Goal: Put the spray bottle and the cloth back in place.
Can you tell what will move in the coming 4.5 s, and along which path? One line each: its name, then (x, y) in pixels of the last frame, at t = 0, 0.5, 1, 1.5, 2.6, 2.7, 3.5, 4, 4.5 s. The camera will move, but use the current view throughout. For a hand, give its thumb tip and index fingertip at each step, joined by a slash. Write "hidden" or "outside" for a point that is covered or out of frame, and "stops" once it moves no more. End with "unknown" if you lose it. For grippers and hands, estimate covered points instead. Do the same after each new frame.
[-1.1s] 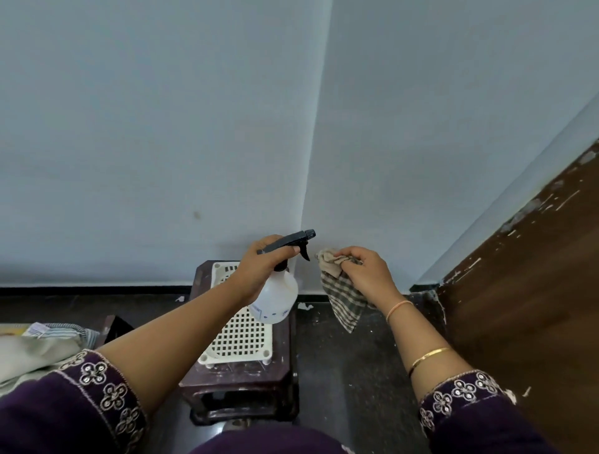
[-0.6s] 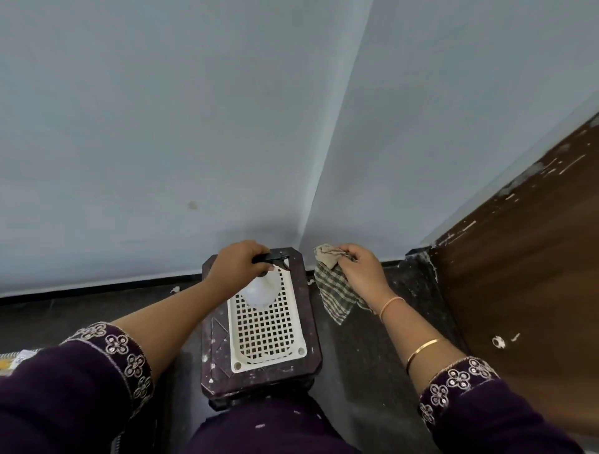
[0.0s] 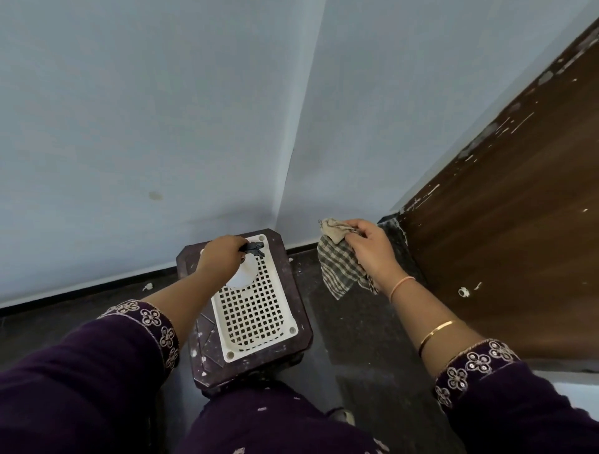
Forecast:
checkered cloth: (341, 259) (335, 242) (371, 213) (402, 219) (378, 221) (378, 228) (357, 244) (330, 262) (277, 325)
left hand: (239, 252)/(245, 246) (319, 240)/(311, 200) (368, 218)/(348, 194) (395, 240)/(390, 231) (352, 190)/(347, 198) (353, 192)/(341, 198) (325, 242)/(322, 231) (291, 262)/(286, 257) (241, 333)/(236, 328)
right hand: (347, 234)/(337, 225) (344, 216)/(339, 215) (391, 186)/(384, 189) (439, 168)/(430, 170) (417, 209)/(426, 211) (410, 210)/(419, 213) (401, 233)/(391, 221) (364, 250)/(361, 246) (311, 303)/(309, 303)

